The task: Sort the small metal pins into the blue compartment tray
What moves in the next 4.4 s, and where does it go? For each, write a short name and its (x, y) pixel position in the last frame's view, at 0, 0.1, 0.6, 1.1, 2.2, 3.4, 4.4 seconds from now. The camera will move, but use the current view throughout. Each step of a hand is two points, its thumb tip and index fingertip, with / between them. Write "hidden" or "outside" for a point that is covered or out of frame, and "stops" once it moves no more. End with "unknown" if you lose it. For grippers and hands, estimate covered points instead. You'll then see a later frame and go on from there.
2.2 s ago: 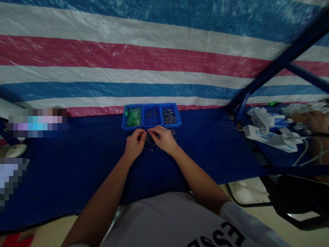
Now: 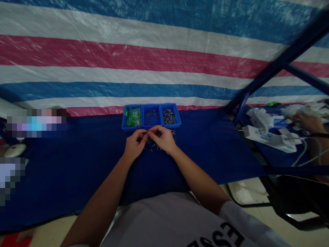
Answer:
small dark metal pin: (148, 132) (147, 132) (147, 131) (146, 132) (165, 119) hidden hidden
right hand: (149, 132)/(148, 132) (149, 132)/(149, 132) (149, 132)/(149, 132) (148, 133)/(148, 136) (165, 117)/(162, 120) (154, 138)/(149, 133) (151, 130)/(150, 129)

